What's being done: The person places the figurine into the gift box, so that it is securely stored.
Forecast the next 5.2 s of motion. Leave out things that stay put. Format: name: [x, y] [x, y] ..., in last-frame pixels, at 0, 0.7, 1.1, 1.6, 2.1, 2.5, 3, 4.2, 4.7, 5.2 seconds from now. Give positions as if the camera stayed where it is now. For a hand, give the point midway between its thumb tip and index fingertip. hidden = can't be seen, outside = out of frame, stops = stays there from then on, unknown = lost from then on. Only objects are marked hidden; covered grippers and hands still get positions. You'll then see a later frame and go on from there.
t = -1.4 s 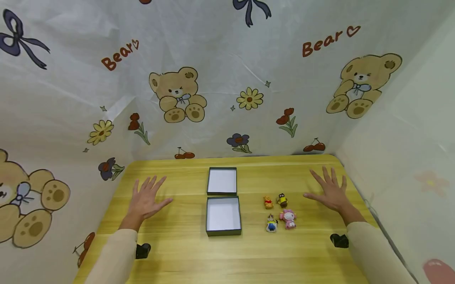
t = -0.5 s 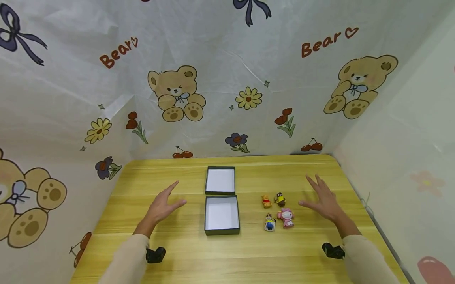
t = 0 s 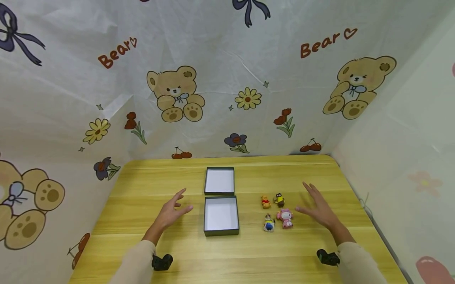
pink and white character figurine: [285, 218] [285, 218] [285, 218] [285, 218] [285, 218] [285, 218] [285, 217] [286, 216] [283, 210] [273, 206]
left hand: [190, 198] [200, 204] [205, 206] [208, 209] stops
right hand: [304, 195] [296, 201] [293, 205] [289, 209] [287, 213] [286, 214] [286, 214] [287, 213] [285, 207] [275, 202]

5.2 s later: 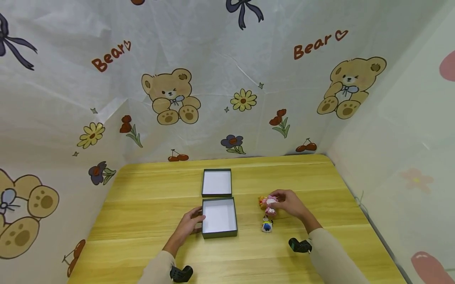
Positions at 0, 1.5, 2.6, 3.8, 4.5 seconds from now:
pink and white character figurine: [270, 206] [244, 204] [230, 207] [225, 217] [225, 220]
right hand: [272, 202] [244, 200] [231, 205] [225, 216] [225, 220]

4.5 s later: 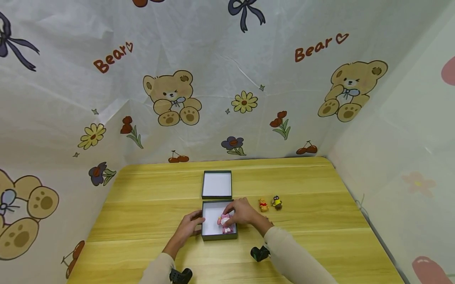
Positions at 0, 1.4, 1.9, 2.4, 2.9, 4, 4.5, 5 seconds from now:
right hand: [225, 223] [225, 225] [226, 226] [227, 227] [227, 227] [227, 223] [233, 211] [256, 198]

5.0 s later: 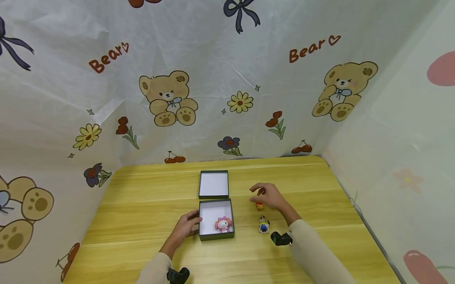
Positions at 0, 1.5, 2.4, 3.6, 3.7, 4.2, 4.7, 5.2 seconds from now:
yellow and black figurine: hidden [273, 201] [272, 199] [239, 199] [236, 199] [226, 202] [217, 209] [211, 214]
right hand: [253, 196] [274, 200] [273, 199] [240, 199] [238, 200] [227, 204] [218, 211] [212, 217]

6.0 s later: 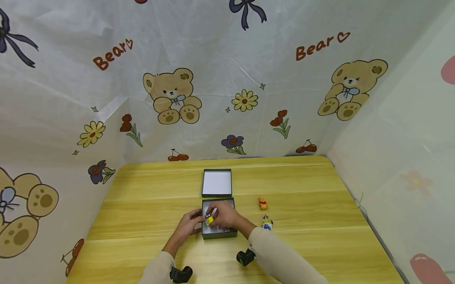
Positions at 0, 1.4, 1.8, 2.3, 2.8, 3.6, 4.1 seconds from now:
yellow and black figurine: [210, 219] [208, 226] stops
right hand: [210, 223] [210, 225] [211, 226] [212, 225] [212, 226] [212, 219] [233, 208]

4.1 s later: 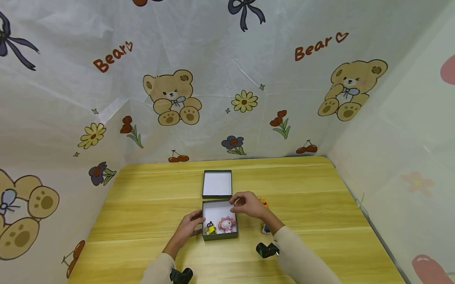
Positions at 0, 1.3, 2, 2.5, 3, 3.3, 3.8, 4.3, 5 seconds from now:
blue, yellow and white figurine: [266, 229] [267, 226] [267, 226] [256, 215] [239, 209] [233, 210] [227, 213] [225, 211] [222, 210]
right hand: [233, 209] [268, 225] [267, 226] [257, 216] [240, 210] [234, 211] [229, 213] [226, 211] [225, 211]

